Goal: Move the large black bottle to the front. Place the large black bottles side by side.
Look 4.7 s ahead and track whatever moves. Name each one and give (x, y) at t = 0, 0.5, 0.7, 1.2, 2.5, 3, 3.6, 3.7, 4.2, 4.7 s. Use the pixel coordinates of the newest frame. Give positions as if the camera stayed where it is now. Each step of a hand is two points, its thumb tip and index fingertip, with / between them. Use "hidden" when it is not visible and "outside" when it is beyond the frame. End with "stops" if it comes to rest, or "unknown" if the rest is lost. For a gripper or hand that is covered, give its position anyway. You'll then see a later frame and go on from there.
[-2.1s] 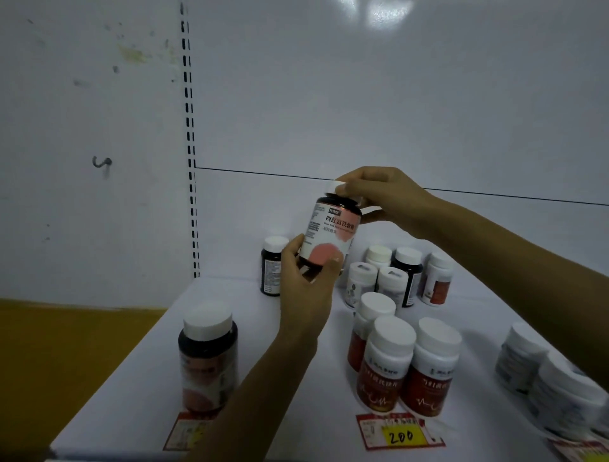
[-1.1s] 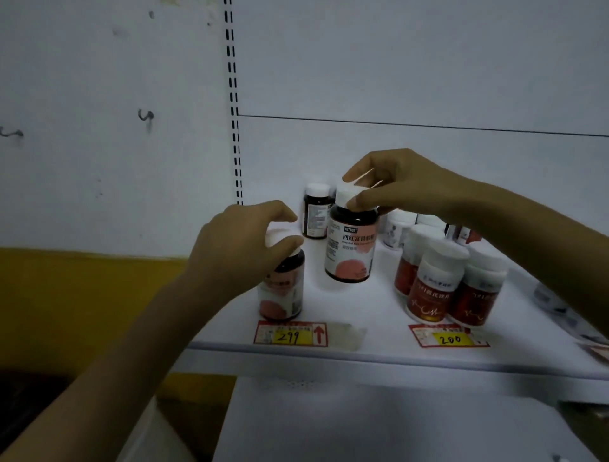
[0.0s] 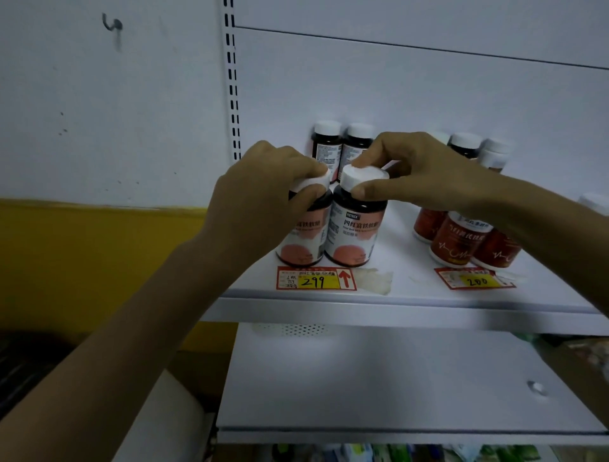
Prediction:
black bottle with pink label and white cap: (357, 151) (357, 151) (357, 151) (357, 151) (332, 68) (312, 76) (303, 128) (301, 156) (290, 190) (291, 188)
left hand: (322, 184)/(320, 166) (349, 145)/(340, 139) (384, 131)/(378, 91) (379, 135)/(370, 106) (328, 90)/(318, 49) (301, 86)/(298, 59) (299, 144)/(297, 115) (295, 155)/(298, 141) (286, 189)/(291, 178) (270, 146)/(281, 149)
right hand: (353, 188)/(353, 170) (353, 181)/(349, 168) (369, 156)/(361, 148) (379, 116)/(377, 107) (331, 2)/(346, 40) outside/(325, 45) (302, 79)/(318, 92) (292, 115)/(311, 119) (277, 151)/(300, 155) (303, 113)/(323, 119)

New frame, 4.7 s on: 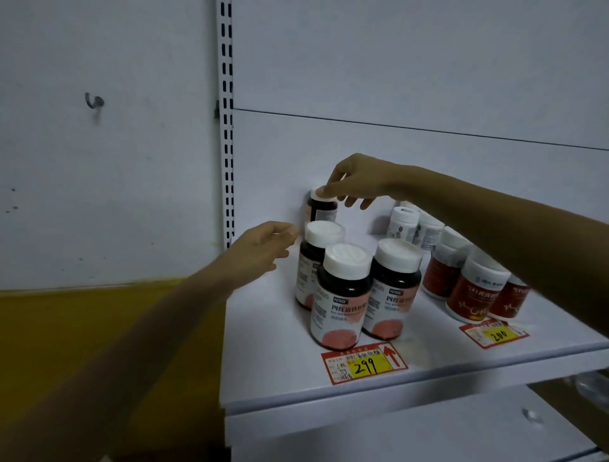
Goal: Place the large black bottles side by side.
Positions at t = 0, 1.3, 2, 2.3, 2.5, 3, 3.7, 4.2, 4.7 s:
black bottle with pink label and white cap: (323, 213) (306, 167) (301, 159) (291, 155) (288, 145) (315, 163) (353, 253) (358, 255) (358, 258)
left hand: (295, 226)/(298, 224) (300, 172)/(286, 158) (268, 168)/(287, 167) (285, 177)/(263, 160) (292, 178)/(257, 149) (296, 172)/(290, 167) (333, 223)/(340, 227) stops
right hand: (317, 190)/(330, 192) (329, 130)/(322, 119) (325, 124)/(310, 110) (316, 114)/(311, 118) (315, 108)/(311, 126) (326, 123)/(326, 136) (345, 229)/(355, 220) (351, 221)/(361, 231) (356, 224)/(368, 235)

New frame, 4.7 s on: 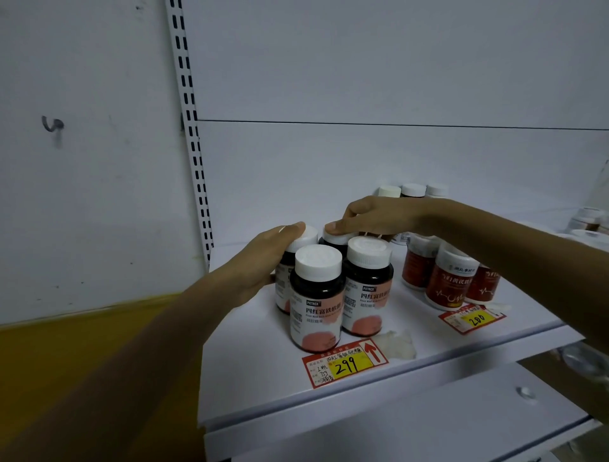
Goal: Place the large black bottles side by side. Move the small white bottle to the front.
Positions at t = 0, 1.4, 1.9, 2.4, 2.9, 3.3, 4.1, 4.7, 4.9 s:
small white bottle: hidden (388, 217) (404, 187) (538, 126) (602, 135) (597, 150) (551, 219) (554, 236) (550, 237)
left hand: (302, 224)/(310, 231) (439, 196)/(416, 187) (430, 174)/(402, 155) (550, 137)/(520, 126) (602, 141)/(566, 143) (593, 173)/(575, 144) outside/(563, 196) outside/(541, 205) (608, 239)/(540, 211)
right hand: (327, 225)/(342, 234) (391, 222)/(362, 201) (404, 188)/(377, 165) (537, 92)/(508, 114) (600, 115)/(584, 107) (595, 132)/(575, 132) (547, 208)/(526, 197) (545, 225)/(540, 220) (547, 225)/(533, 220)

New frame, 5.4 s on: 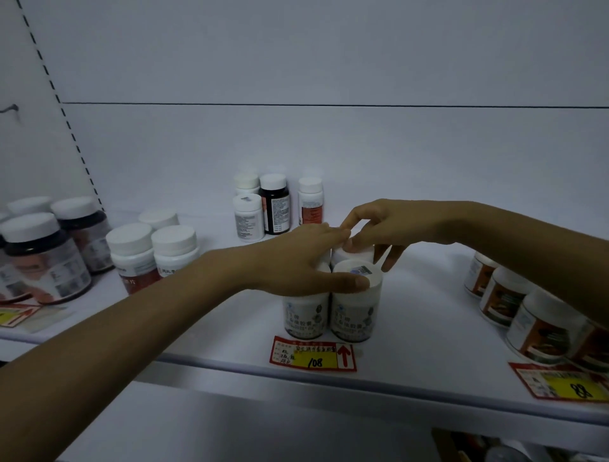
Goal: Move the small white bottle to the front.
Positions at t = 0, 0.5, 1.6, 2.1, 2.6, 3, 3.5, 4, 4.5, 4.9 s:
small white bottle: (248, 217) hidden (243, 227) (188, 136) (186, 142) (194, 132) (300, 152) (317, 228) (312, 238) (314, 239)
left hand: (367, 276)/(361, 248) (283, 223)/(290, 199) (187, 177)/(201, 162) (182, 154)/(180, 127) (191, 172)/(175, 122) (196, 154)/(184, 109) (294, 172)/(282, 132) (305, 233)/(292, 216) (308, 234)/(286, 214) (304, 221)/(284, 201)
right hand: (344, 247)/(339, 238) (282, 201)/(278, 192) (223, 217)/(244, 205) (216, 128)/(193, 114) (209, 126)/(198, 117) (223, 118)/(214, 108) (320, 141)/(314, 131) (310, 232)/(306, 208) (312, 226)/(299, 220) (307, 220)/(300, 214)

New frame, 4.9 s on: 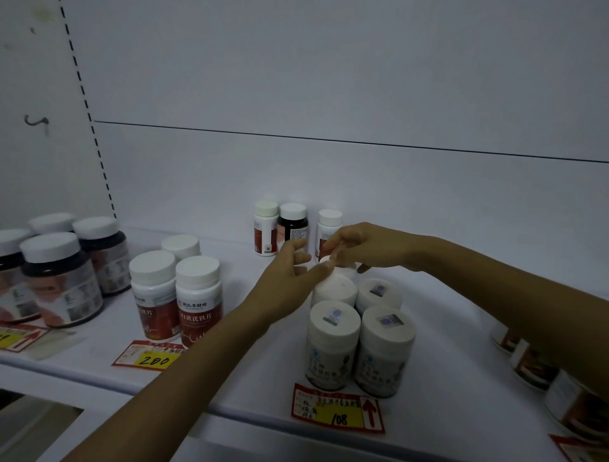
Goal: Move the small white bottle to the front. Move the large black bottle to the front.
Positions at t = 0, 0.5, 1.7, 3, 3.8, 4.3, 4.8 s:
black bottle with pink label and white cap: (293, 232) (293, 232) (305, 204) (288, 174) (263, 188) (177, 139) (129, 167)
left hand: (330, 259)/(308, 235) (299, 209)/(300, 197) (326, 230)/(298, 191) (294, 235)/(245, 177) (244, 224)/(220, 185) (103, 132)/(105, 110) (50, 186)/(68, 179)
right hand: (330, 256)/(321, 248) (287, 214)/(289, 195) (300, 154)/(296, 109) (342, 118)/(307, 129) (284, 140)/(264, 126) (167, 97)/(162, 81) (101, 141)/(116, 131)

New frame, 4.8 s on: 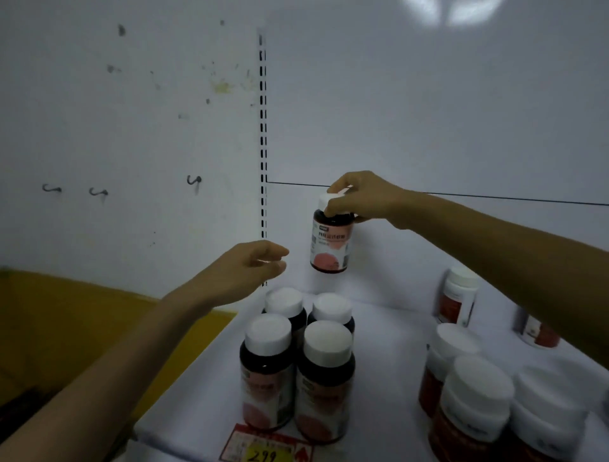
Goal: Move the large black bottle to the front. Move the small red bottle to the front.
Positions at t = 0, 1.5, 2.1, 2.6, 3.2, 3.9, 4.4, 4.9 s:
black bottle with pink label and white cap: (332, 233) hidden (300, 297) stops
small white bottle with red label: (457, 298) (457, 298) (456, 300) (536, 265) outside outside outside (574, 336)
left hand: (286, 262)/(290, 250) (430, 265)/(410, 235) (497, 289)/(471, 260) (582, 274)/(530, 231) outside outside outside (607, 366)/(489, 285)
right hand: (325, 210)/(329, 197) (410, 255)/(409, 254) (448, 287)/(444, 267) (533, 215)/(542, 235) outside outside outside (590, 329)/(561, 282)

